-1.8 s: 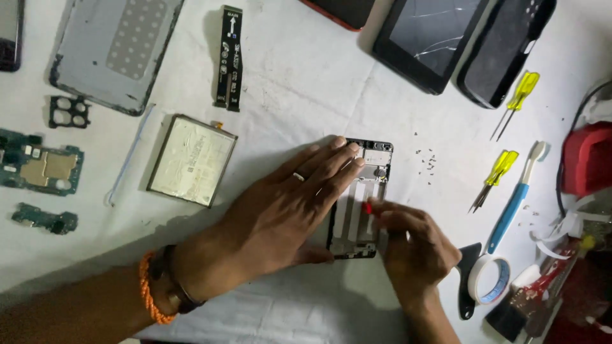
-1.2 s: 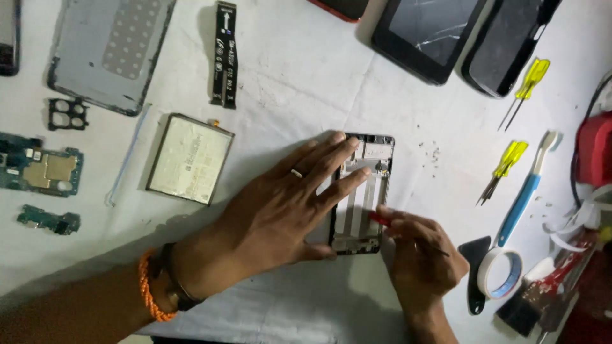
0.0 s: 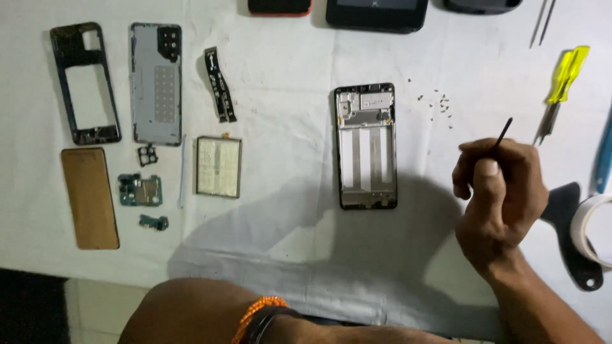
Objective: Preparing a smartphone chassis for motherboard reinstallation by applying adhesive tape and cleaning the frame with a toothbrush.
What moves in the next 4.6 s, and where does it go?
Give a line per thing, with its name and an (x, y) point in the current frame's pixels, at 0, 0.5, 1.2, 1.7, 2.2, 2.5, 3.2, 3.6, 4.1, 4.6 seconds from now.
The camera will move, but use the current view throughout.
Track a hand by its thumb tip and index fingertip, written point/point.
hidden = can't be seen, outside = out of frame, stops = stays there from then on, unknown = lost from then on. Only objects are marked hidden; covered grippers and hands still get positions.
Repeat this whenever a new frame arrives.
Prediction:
black and silver smartphone chassis: (366, 146) (366, 146) (366, 146) (366, 146) (365, 152) (366, 162) (350, 179) (351, 179) (351, 179) (345, 176)
red-handled screwdriver: (493, 150) (473, 161) (421, 165) (433, 153) stops
blue and white toothbrush: (605, 153) (605, 153) (605, 153) (605, 153) (605, 153) (605, 153) (605, 153) outside outside outside
right hand: (492, 161)/(471, 155) (462, 164)/(446, 154) (402, 180)/(413, 159) (385, 186)/(397, 156) (403, 156)/(415, 167) (412, 161)/(417, 178) (416, 177)/(430, 179) (597, 126)/outside outside outside

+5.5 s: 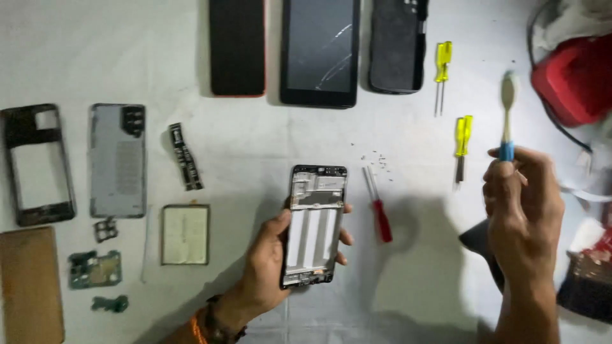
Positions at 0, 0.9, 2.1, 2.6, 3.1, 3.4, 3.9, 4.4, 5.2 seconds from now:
black and silver smartphone chassis: (314, 226) (322, 231) (311, 228) (311, 226) (313, 228) (308, 226) (314, 230) (307, 229) (299, 230)
blue and white toothbrush: (507, 154) (366, 210) (385, 208) (406, 195) (391, 212) (391, 213) (368, 222) (413, 219) (479, 163)
left hand: (287, 212)/(333, 196) (298, 210)/(351, 215) (283, 207)/(343, 214) (286, 207)/(343, 210) (285, 206)/(342, 220) (282, 207)/(338, 220) (288, 208)/(342, 225) (278, 213)/(335, 219) (270, 220)/(316, 198)
right hand: (504, 169)/(496, 163) (389, 210)/(376, 206) (404, 207)/(396, 206) (415, 202)/(408, 200) (408, 213)/(395, 213) (406, 214)/(394, 214) (392, 216)/(379, 219) (417, 217)/(424, 220) (488, 166)/(487, 160)

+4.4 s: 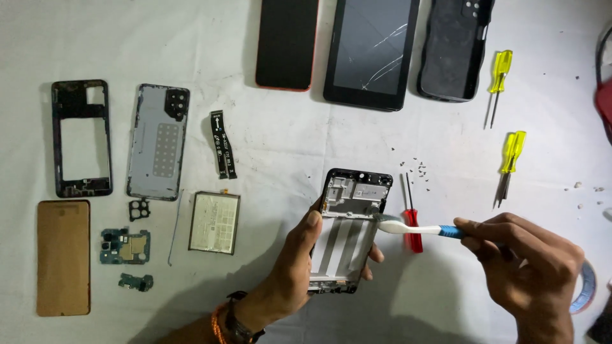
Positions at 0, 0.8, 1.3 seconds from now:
blue and white toothbrush: (451, 232) (527, 181) (575, 170)
left hand: (318, 213)/(371, 223) (312, 220)/(355, 200) (332, 223)/(334, 200)
right hand: (455, 231)/(463, 235) (537, 186)/(536, 178) (577, 184)/(582, 177)

